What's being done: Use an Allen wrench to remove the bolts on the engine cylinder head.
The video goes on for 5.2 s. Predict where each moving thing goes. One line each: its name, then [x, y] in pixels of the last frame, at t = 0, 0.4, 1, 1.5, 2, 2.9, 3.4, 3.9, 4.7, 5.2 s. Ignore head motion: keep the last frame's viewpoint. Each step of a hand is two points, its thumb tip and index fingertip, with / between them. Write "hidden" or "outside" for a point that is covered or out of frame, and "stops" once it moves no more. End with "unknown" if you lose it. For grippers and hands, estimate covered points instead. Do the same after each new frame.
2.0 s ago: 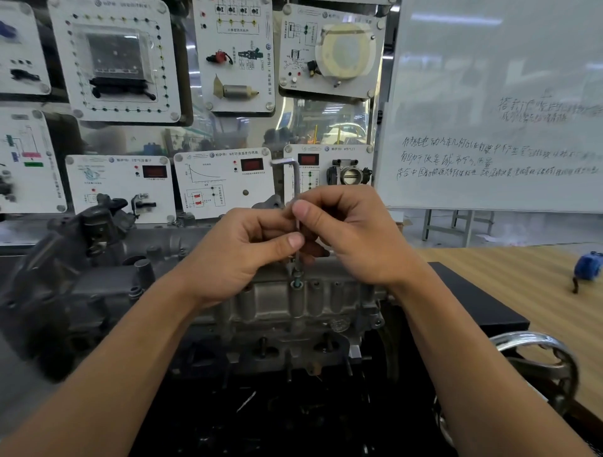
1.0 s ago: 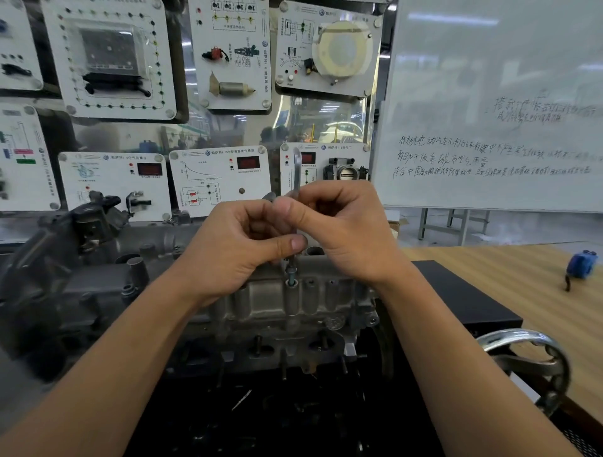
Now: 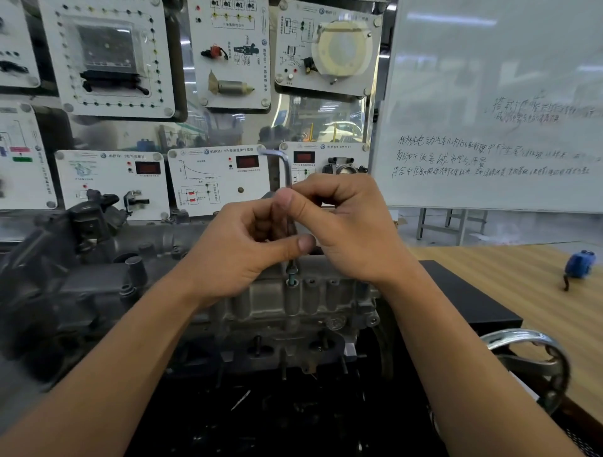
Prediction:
silver L-shaped Allen wrench: [289, 207] [293, 207] [296, 209] [278, 187] [221, 221] [208, 221] [205, 215] [205, 223] [207, 227] [209, 220]
left hand: [312, 238]/[302, 235] [313, 241]/[309, 223] [300, 239]/[312, 228] [266, 250]/[284, 228] [213, 247]/[238, 233] [220, 258]/[214, 248] [225, 244]/[229, 233] [213, 247]/[230, 244] [215, 251]/[235, 251] [226, 255]/[213, 258]
right hand: [283, 193]/[280, 205] [273, 200]/[278, 215] [294, 180]/[286, 207] [278, 158]/[268, 189] [215, 194]/[213, 221] [191, 205]/[207, 219] [187, 209]/[187, 220] [194, 206]/[198, 222] [203, 212]/[198, 221] [191, 214]/[203, 214]

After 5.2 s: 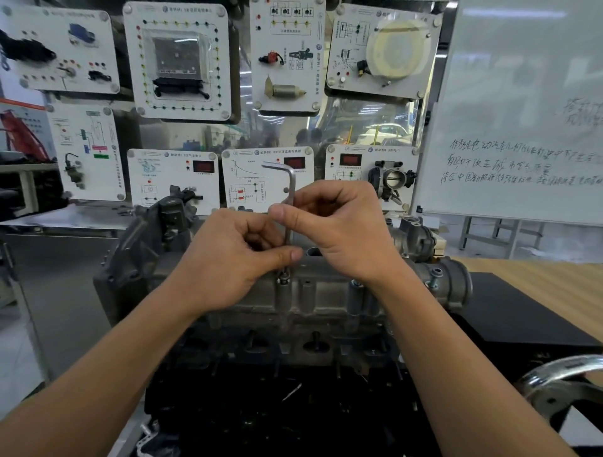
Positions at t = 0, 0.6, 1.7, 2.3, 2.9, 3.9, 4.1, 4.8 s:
left hand: [303, 253]/[287, 255] [300, 243]/[286, 251] [303, 245]/[291, 247] [300, 240]/[292, 239] [306, 246]/[285, 242] [289, 240]/[291, 240] [299, 243]/[283, 239] [305, 245]/[292, 235]
right hand: [273, 212]/[283, 213] [283, 202]/[272, 207] [276, 201]/[278, 213] [274, 200]/[273, 211] [273, 203]/[280, 210] [288, 186]/[269, 197] [279, 191]/[284, 212] [276, 197]/[284, 208]

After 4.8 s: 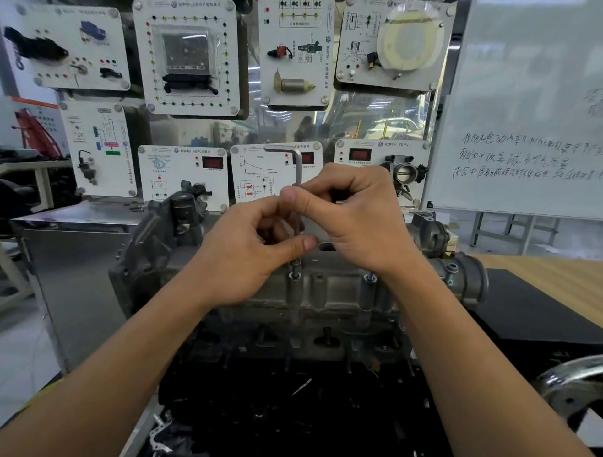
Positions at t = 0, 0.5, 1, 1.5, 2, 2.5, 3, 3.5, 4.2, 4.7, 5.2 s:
silver L-shaped Allen wrench: [298, 205] [294, 206] [293, 207] [297, 204] [301, 202] [263, 182] [219, 212] [217, 215] [228, 209] [219, 215] [219, 213]
left hand: [318, 240]/[304, 229] [313, 234]/[294, 238] [293, 230]/[310, 221] [298, 233]/[313, 223] [317, 256]/[300, 255] [250, 196]/[272, 184] [218, 243]/[231, 231] [225, 242]/[219, 244] [238, 233]/[242, 219] [222, 233]/[242, 222] [240, 234]/[235, 222]
right hand: [288, 191]/[295, 202] [283, 188]/[283, 198] [297, 188]/[280, 202] [296, 184]/[277, 195] [292, 179]/[302, 209] [260, 156]/[258, 191] [214, 190]/[215, 215] [201, 195]/[211, 207] [205, 204]/[218, 209] [214, 201]/[203, 208] [204, 204]/[208, 213]

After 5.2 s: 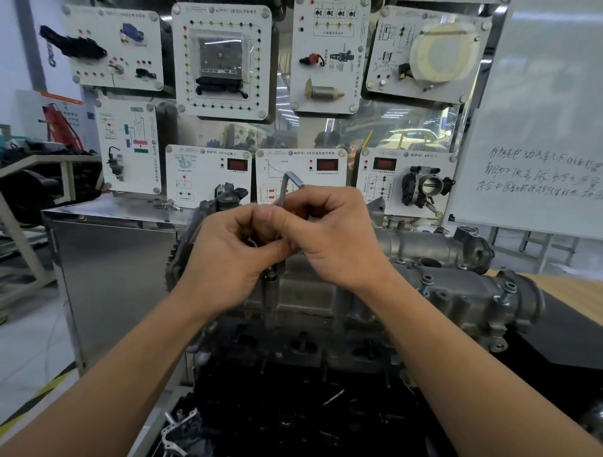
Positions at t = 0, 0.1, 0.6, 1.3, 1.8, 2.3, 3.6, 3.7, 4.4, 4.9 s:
silver L-shaped Allen wrench: [279, 219] [279, 219] [275, 216] [280, 216] [277, 213] [279, 213] [266, 215] [271, 216] [277, 210] [275, 212]
left hand: [302, 241]/[290, 228] [300, 239]/[290, 231] [295, 229]/[271, 239] [285, 239]/[288, 222] [277, 234]/[295, 220] [294, 237]/[278, 235] [290, 234]/[269, 241] [293, 234]/[262, 241] [294, 229]/[275, 230] [296, 232]/[271, 227]
right hand: [265, 210]/[269, 219] [268, 209]/[268, 218] [273, 203]/[261, 205] [268, 209]/[268, 213] [273, 205]/[271, 213] [268, 197]/[280, 218] [264, 197]/[266, 219] [261, 205]/[267, 214] [267, 193]/[272, 223] [267, 188]/[268, 222]

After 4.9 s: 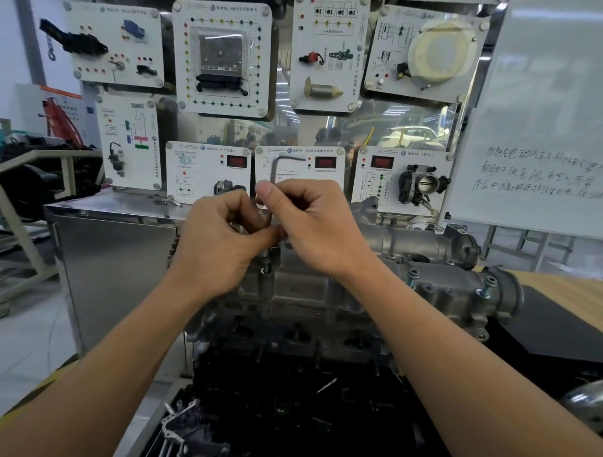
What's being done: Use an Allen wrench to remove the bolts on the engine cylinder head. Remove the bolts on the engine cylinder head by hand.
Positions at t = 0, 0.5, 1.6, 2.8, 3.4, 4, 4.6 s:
silver L-shaped Allen wrench: [270, 209] [275, 205] [269, 193] [487, 220] outside outside hidden
left hand: [290, 228]/[268, 223] [283, 229]/[289, 217] [289, 229]/[290, 218] [489, 231]/[508, 249] outside outside [513, 290]/[524, 309]
right hand: [263, 186]/[263, 218] [261, 196]/[253, 206] [259, 199]/[262, 209] [474, 179]/[482, 219] outside outside [453, 266]/[450, 265]

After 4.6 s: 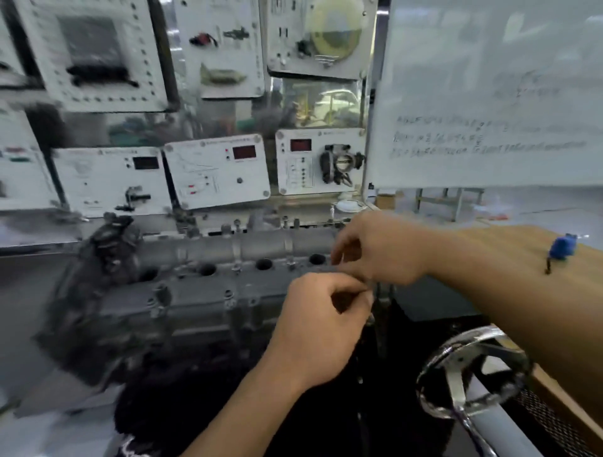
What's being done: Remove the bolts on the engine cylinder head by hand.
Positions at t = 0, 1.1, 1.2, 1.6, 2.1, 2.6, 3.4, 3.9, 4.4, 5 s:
long dark steel bolt: hidden [257, 371] [255, 368] [233, 369] [244, 367] [248, 370] [200, 377] [160, 395] [131, 407] [118, 369]
long dark steel bolt: hidden [287, 303] [284, 300] [285, 300] [285, 294] [238, 329] [186, 378] [149, 395] [122, 408] [114, 367]
long dark steel bolt: [229, 302] [229, 302] [229, 302] [229, 302] [229, 302] [229, 302] [204, 290] [155, 384] [127, 393] [119, 358]
long dark steel bolt: [154, 308] [154, 308] [154, 308] [154, 308] [154, 308] [154, 308] [154, 308] [153, 310] [158, 301] [134, 342]
left hand: [369, 291]/[378, 307] [244, 305]/[278, 323] [240, 306]/[275, 322] [230, 303]/[259, 324] [228, 294]/[265, 322] [233, 299]/[279, 320] [194, 323]/[229, 327] [158, 334]/[191, 330] [136, 343]/[161, 342] [123, 302]/[139, 304]
right hand: [333, 270]/[333, 268] [279, 294]/[299, 293] [280, 293]/[296, 295] [302, 281]/[292, 295] [299, 290]/[280, 288] [232, 288]/[251, 293] [197, 268]/[192, 265] [116, 306]/[142, 295] [136, 281]/[149, 281] [150, 215]/[164, 213]

